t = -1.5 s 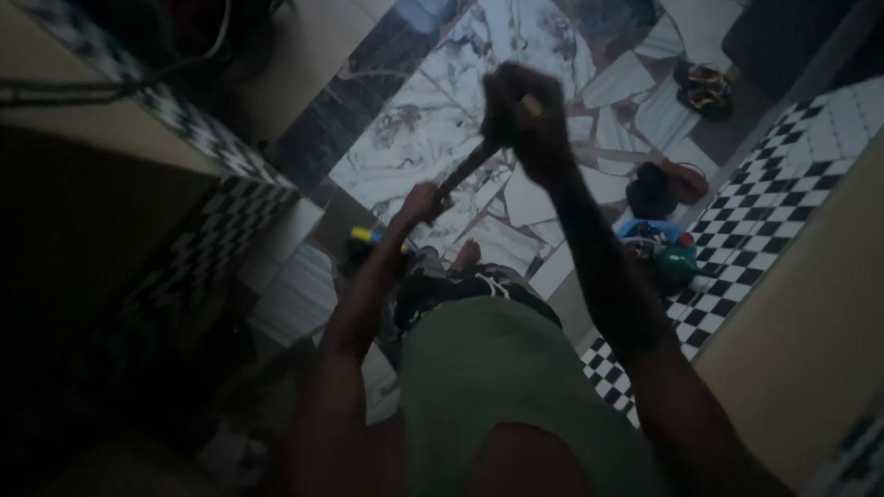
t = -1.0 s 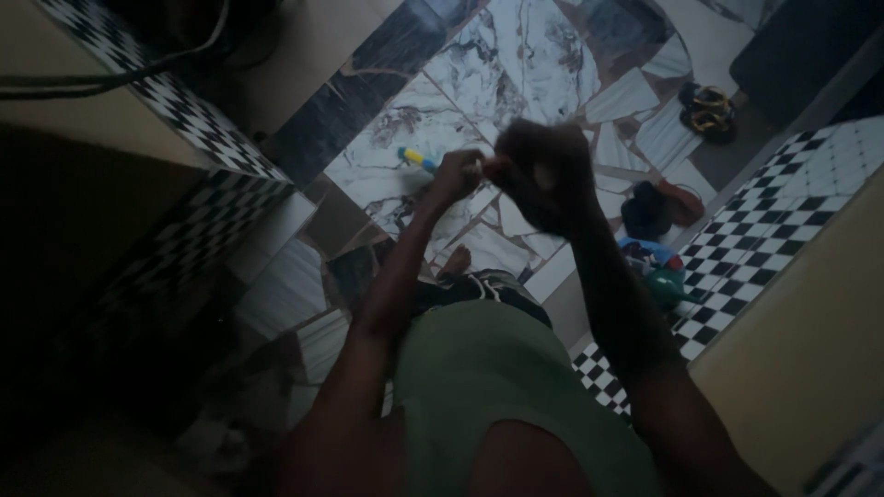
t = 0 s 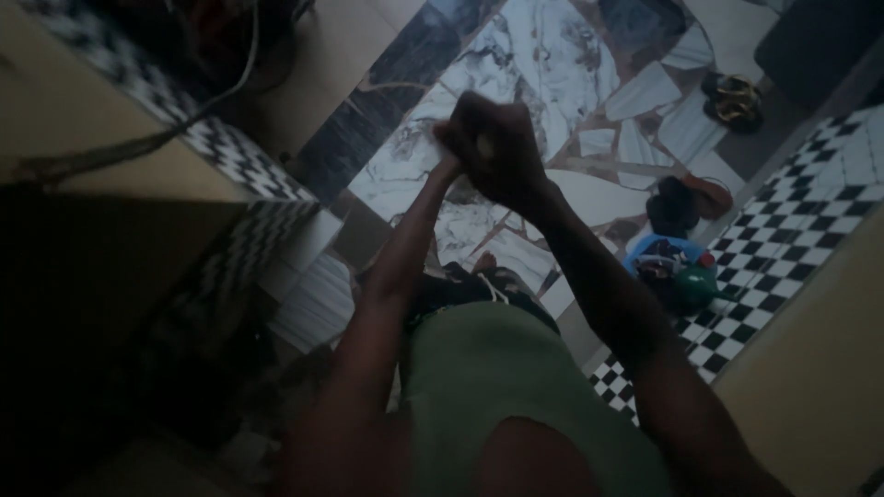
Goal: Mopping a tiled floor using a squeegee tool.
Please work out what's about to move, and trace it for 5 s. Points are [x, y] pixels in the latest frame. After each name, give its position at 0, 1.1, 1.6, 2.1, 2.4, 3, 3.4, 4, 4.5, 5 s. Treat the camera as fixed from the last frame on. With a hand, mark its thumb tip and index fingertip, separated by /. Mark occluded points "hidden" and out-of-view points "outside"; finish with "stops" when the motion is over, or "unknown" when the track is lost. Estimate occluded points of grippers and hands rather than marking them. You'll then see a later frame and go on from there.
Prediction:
blue-yellow squeegee broom with striped handle: [482, 145] [456, 172] [494, 169] [488, 201] [481, 194] [446, 215] [453, 197] [463, 211] [482, 207] [552, 240]
left hand: [488, 134]/[484, 118] [482, 171]/[485, 172] [513, 178]/[511, 169] [496, 207]/[496, 193] [494, 202]/[491, 190] [450, 219]/[450, 202] [453, 217]/[446, 207] [491, 219]/[487, 212] [510, 197]/[508, 195] [550, 243]/[540, 234]
right hand: [437, 131]/[466, 132] [410, 144]/[439, 153] [478, 138]/[495, 153] [487, 160]/[504, 180] [463, 160]/[482, 180] [476, 180]/[482, 185] [505, 128]/[506, 144] [455, 164]/[474, 171] [494, 185]/[517, 192] [580, 211]/[582, 213]

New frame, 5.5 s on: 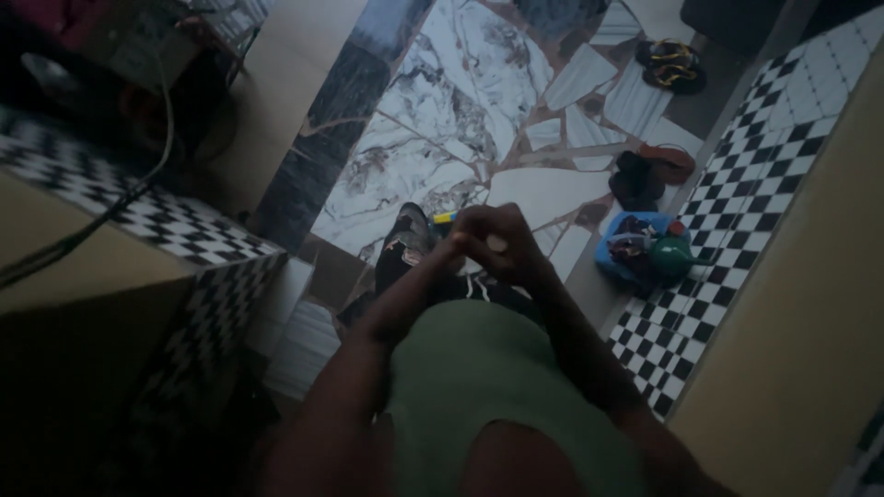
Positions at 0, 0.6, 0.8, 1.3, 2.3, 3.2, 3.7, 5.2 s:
blue-yellow squeegee broom with striped handle: [453, 221] [478, 205] [455, 230] [383, 159] [372, 125] [377, 103] [358, 122] [388, 170]
left hand: [438, 214]/[455, 207] [494, 203]/[495, 192] [472, 229]/[473, 219] [417, 172]/[422, 160] [417, 141]/[421, 135] [406, 135]/[404, 128] [374, 139]/[379, 127] [417, 200]/[423, 188]
right hand: [458, 237]/[464, 228] [465, 234]/[479, 240] [445, 274]/[450, 267] [337, 153]/[353, 161] [299, 102]/[315, 105] outside/[345, 21] [431, 82]/[424, 74] [331, 83]/[341, 95]

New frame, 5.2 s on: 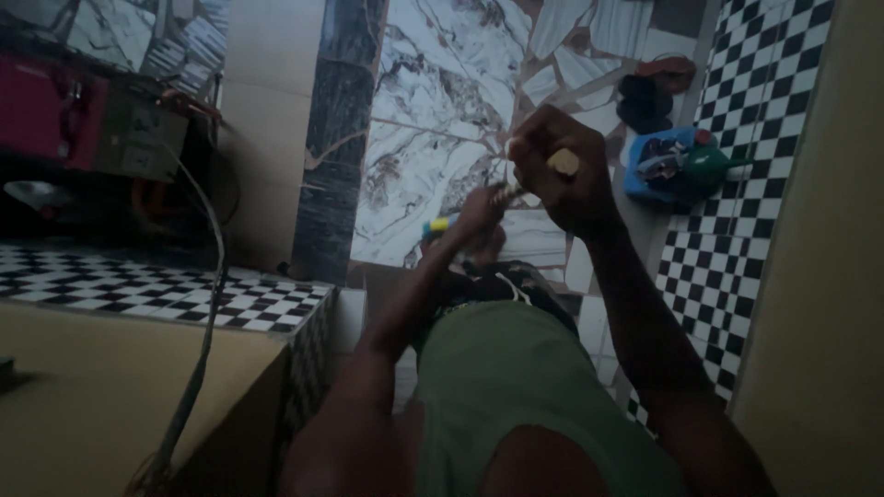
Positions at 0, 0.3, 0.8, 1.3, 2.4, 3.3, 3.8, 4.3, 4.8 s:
blue-yellow squeegee broom with striped handle: [506, 195] [499, 153] [557, 209] [516, 189] [387, 150] [497, 140] [519, 172] [584, 191] [607, 226]
left hand: [506, 207]/[506, 192] [502, 158]/[502, 139] [545, 207]/[550, 190] [511, 187]/[511, 172] [383, 164]/[380, 152] [506, 162]/[500, 136] [516, 189]/[518, 178] [568, 185]/[566, 170] [588, 227]/[587, 218]
right hand: [515, 145]/[521, 153] [515, 161]/[522, 164] [622, 211]/[616, 207] [570, 216]/[562, 217] [424, 81]/[427, 83] [580, 81]/[576, 55] [558, 94]/[555, 117] [717, 251]/[675, 230] [723, 215]/[689, 228]

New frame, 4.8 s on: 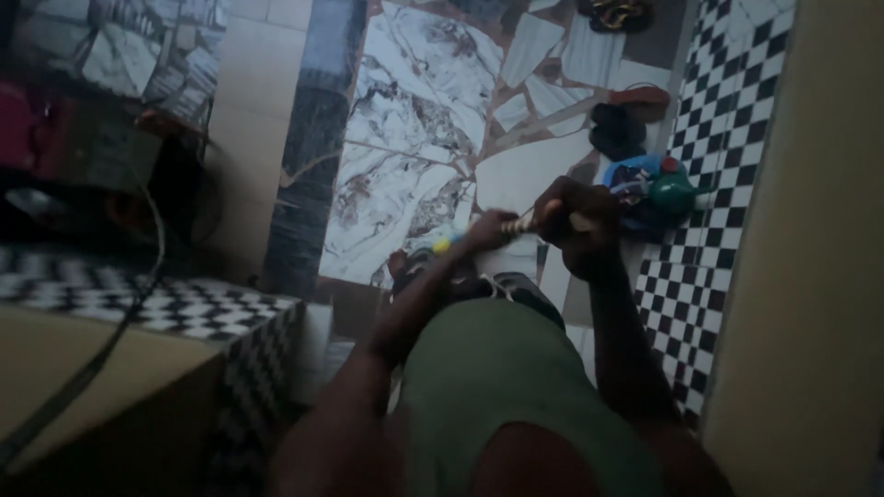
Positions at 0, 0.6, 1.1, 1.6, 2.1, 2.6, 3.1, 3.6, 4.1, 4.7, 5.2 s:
blue-yellow squeegee broom with striped handle: [514, 225] [549, 237] [532, 239] [496, 175] [491, 164] [467, 158] [432, 109] [486, 149] [512, 136] [596, 185] [609, 186]
left hand: [517, 232]/[518, 224] [542, 236]/[539, 217] [537, 240]/[536, 233] [491, 178]/[496, 166] [492, 175]/[499, 163] [478, 184]/[489, 175] [450, 125]/[456, 102] [500, 182]/[513, 164] [515, 145]/[517, 129] [592, 208]/[597, 198] [599, 192]/[600, 171]
right hand: [573, 200]/[551, 215] [658, 298]/[622, 284] [561, 251]/[563, 252] [525, 219]/[523, 215] [546, 221]/[543, 226] [470, 143]/[472, 154] [440, 154]/[449, 152] [510, 84]/[499, 101] [589, 161]/[568, 160] [645, 139]/[643, 140] [710, 216]/[673, 196]

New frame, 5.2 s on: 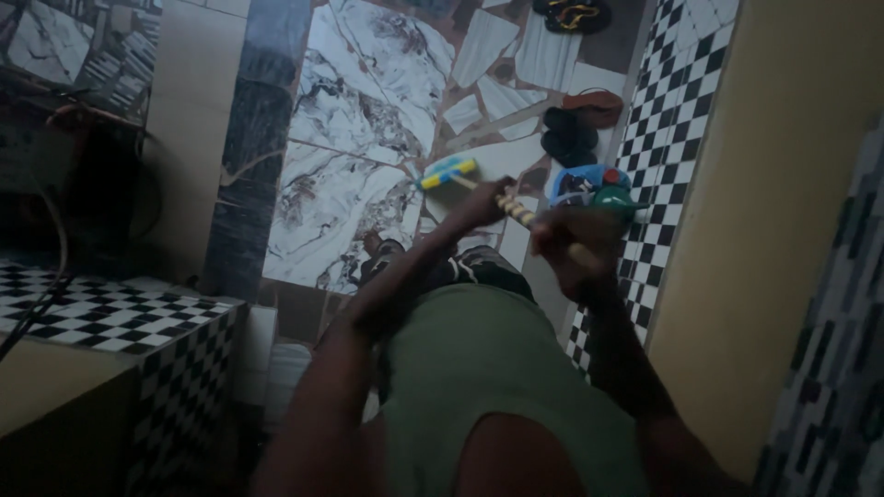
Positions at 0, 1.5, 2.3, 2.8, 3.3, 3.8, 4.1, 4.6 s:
blue-yellow squeegee broom with striped handle: [510, 204] [477, 197] [432, 161] [409, 119] [402, 129] [429, 118] [447, 115] [445, 69]
left hand: [514, 205]/[516, 183] [479, 207]/[482, 199] [455, 184]/[460, 178] [432, 133]/[431, 125] [432, 160]/[439, 149] [452, 143]/[452, 131] [472, 158]/[475, 151] [457, 84]/[456, 85]
right hand: [573, 250]/[545, 226] [539, 169]/[506, 172] [416, 113]/[428, 130] [422, 141]/[425, 156] [369, 80]/[378, 94] [456, 81]/[446, 108] [433, 45]/[442, 67] [486, 57]/[476, 55]

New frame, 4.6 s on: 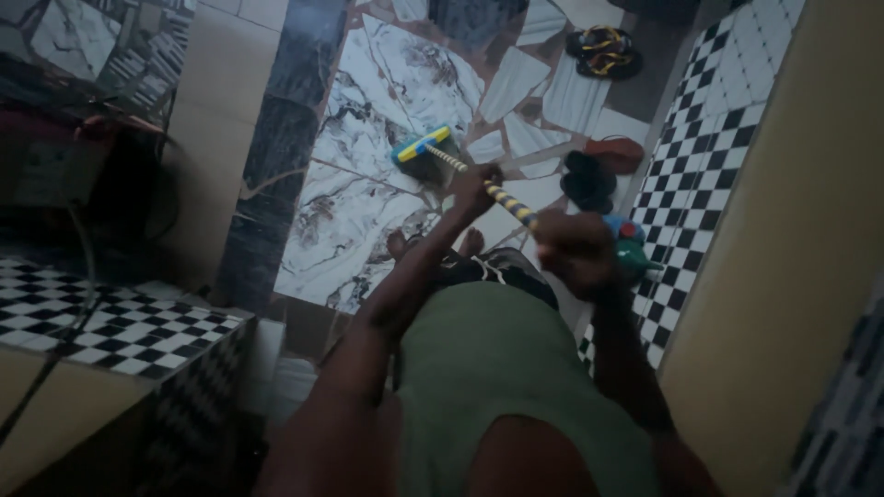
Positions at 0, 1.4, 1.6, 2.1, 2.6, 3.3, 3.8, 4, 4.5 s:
blue-yellow squeegee broom with striped handle: [497, 195] [614, 201] [596, 190] [530, 177] [495, 221] [468, 170] [488, 213] [477, 189] [433, 195]
left hand: [499, 181]/[497, 181] [602, 197]/[603, 190] [604, 187]/[606, 174] [523, 173]/[527, 167] [489, 220]/[499, 216] [483, 163]/[475, 143] [501, 221]/[501, 217] [484, 187]/[486, 170] [446, 196]/[446, 187]
right hand: [564, 255]/[549, 240] [703, 208]/[696, 203] [630, 185]/[638, 182] [572, 206]/[578, 204] [534, 233]/[531, 239] [495, 227]/[508, 221] [489, 209]/[501, 208] [497, 208]/[504, 209] [481, 181]/[485, 185]

